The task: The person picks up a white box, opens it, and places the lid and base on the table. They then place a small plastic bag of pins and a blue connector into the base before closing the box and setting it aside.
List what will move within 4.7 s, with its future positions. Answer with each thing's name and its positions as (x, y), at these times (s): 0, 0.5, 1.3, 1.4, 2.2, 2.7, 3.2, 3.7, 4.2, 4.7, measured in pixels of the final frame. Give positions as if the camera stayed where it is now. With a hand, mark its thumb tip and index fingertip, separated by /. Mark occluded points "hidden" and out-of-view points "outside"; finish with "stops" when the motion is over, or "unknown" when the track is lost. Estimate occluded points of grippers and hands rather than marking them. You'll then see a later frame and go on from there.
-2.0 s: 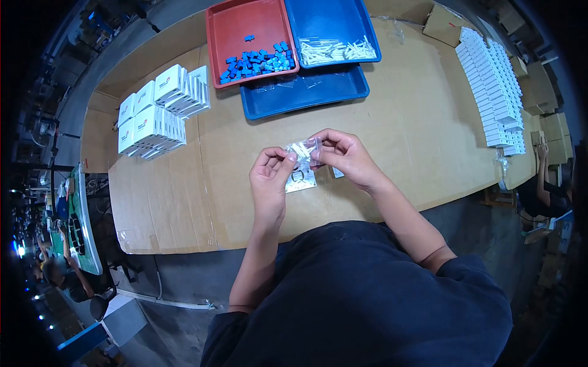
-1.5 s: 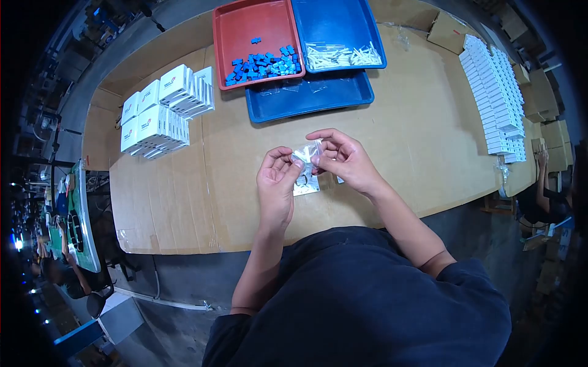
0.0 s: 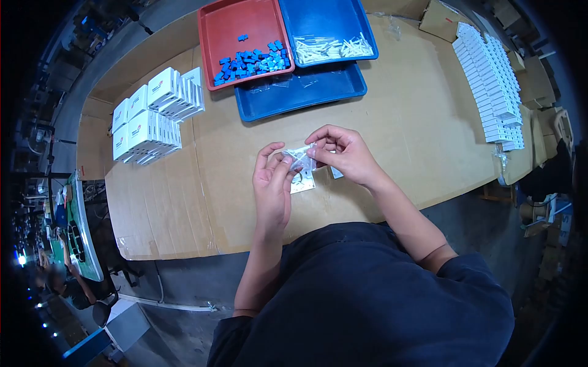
small clear plastic bag of pins: (300, 158) (295, 162) (275, 163) (274, 163) (288, 171) (295, 178) stops
left hand: (287, 160)/(283, 144) (289, 163)/(285, 146) (270, 174)/(268, 160) (264, 172)/(265, 159) (284, 176)/(282, 168) (288, 182)/(287, 175) (292, 191)/(293, 184) (297, 196)/(298, 183) (296, 199)/(298, 185) (300, 203)/(294, 179)
right hand: (310, 154)/(307, 146) (308, 159)/(302, 151) (286, 158)/(280, 148) (285, 156)/(280, 150) (301, 167)/(294, 164) (305, 179)/(304, 174) (307, 180)/(309, 177) (312, 181)/(311, 179) stops

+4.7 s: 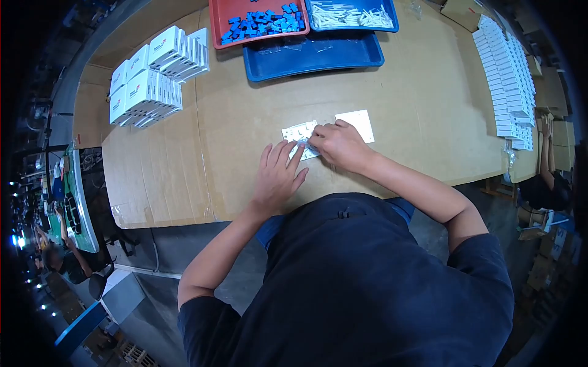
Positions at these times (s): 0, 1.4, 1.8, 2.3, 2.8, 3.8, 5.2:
small clear plastic bag of pins: (304, 145) (295, 138) stops
small blue connector: hidden hidden hidden (233, 20) outside (316, 93) hidden
left hand: (306, 170)/(301, 145) (300, 160)/(276, 125) (301, 161)/(278, 125) (299, 159)/(278, 126) (301, 159)/(281, 127) (300, 157)/(278, 123) (296, 159)/(279, 124)
right hand: (320, 149)/(318, 145) (326, 59)/(320, 49) (242, 17)/(242, 13) (233, 19)/(232, 13) outside (327, 92)/(310, 82) (291, 144)/(287, 129)

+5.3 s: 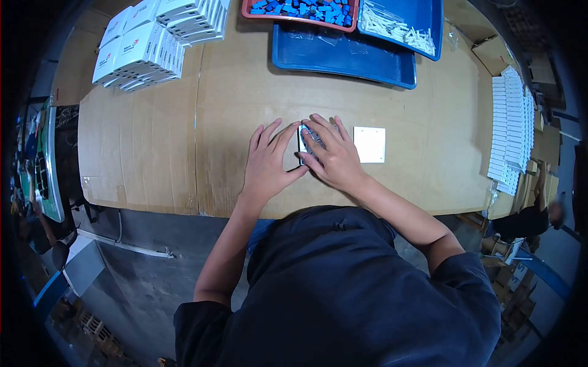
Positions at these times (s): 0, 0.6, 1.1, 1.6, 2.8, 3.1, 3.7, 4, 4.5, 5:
small clear plastic bag of pins: (328, 156) (328, 156) (315, 163) (315, 168) (352, 175) (348, 176) (343, 175) stops
white square box base: (312, 144) (311, 140) (311, 160) (309, 165) (347, 170) (345, 172) (339, 172) stops
white square box lid with logo: (369, 145) (372, 148) (363, 152) (361, 148) (359, 151) (350, 160) stops
small blue connector: hidden (318, 122) (324, 153) (326, 176) (361, 182) (359, 183) (352, 183) stops
left hand: (305, 166)/(298, 126) (304, 167)/(292, 126) (304, 167)/(287, 126) (286, 149)/(322, 138) (324, 145)/(361, 150) (323, 146)/(358, 148) (324, 149)/(353, 151) stops
right hand: (304, 155)/(306, 134) (362, 160)/(362, 129) (369, 146)/(366, 144) (352, 163)/(363, 133) (365, 155)/(347, 137) (351, 162)/(336, 146) (342, 156)/(331, 150) (342, 154)/(334, 160) (341, 154)/(334, 161) (343, 161)/(330, 161)

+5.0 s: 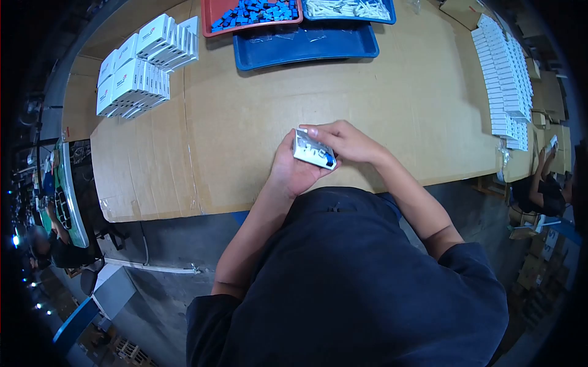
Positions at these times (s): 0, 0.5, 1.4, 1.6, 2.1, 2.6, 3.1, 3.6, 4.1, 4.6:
white square box base: (313, 151) (306, 161) (316, 148) (316, 147) (317, 153) (320, 151) (320, 153) (316, 157) (308, 168) (324, 141)
white square box lid with logo: (316, 137) (315, 158) (329, 121) (320, 120) (316, 135) (319, 132) (318, 134) (317, 144) (317, 163) (326, 152)
left hand: (296, 130)/(322, 126) (278, 132)/(317, 126) (285, 124)/(326, 117) (285, 124)/(326, 116) (288, 126)/(326, 118) (294, 125)/(327, 121) (295, 127)/(326, 125) (291, 129)/(324, 125) (280, 132)/(322, 123) (320, 146)/(321, 119)
right hand: (308, 134)/(303, 140) (315, 196)/(298, 137) (342, 115)/(308, 102) (335, 124)/(306, 111) (318, 139)/(301, 124) (320, 129)/(306, 129) (318, 133)/(307, 134) (318, 150)/(304, 130) (320, 203)/(299, 140) (347, 141)/(334, 119)

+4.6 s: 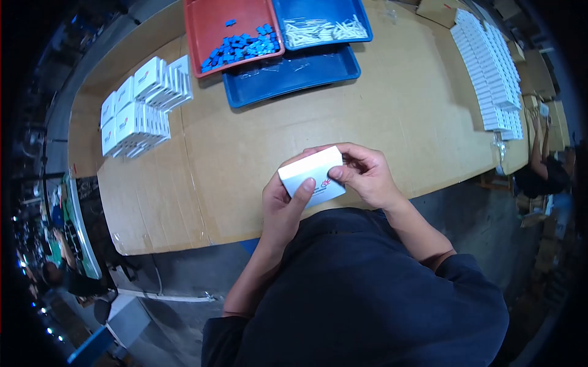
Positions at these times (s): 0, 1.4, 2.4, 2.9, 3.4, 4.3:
white square box base: (311, 172) (294, 163) (318, 167) (299, 169) (323, 166) (316, 154)
white square box lid with logo: (314, 182) (296, 170) (316, 178) (301, 179) (319, 176) (317, 164)
left hand: (307, 178)/(307, 152) (289, 171)/(282, 151) (308, 181)/(295, 159) (303, 182)/(286, 165) (314, 179)/(297, 151) (316, 172)/(305, 151)
right hand: (331, 170)/(318, 150) (318, 173)/(313, 152) (324, 182)/(320, 156) (325, 181)/(319, 157) (326, 177)/(321, 150) (331, 153)/(326, 137)

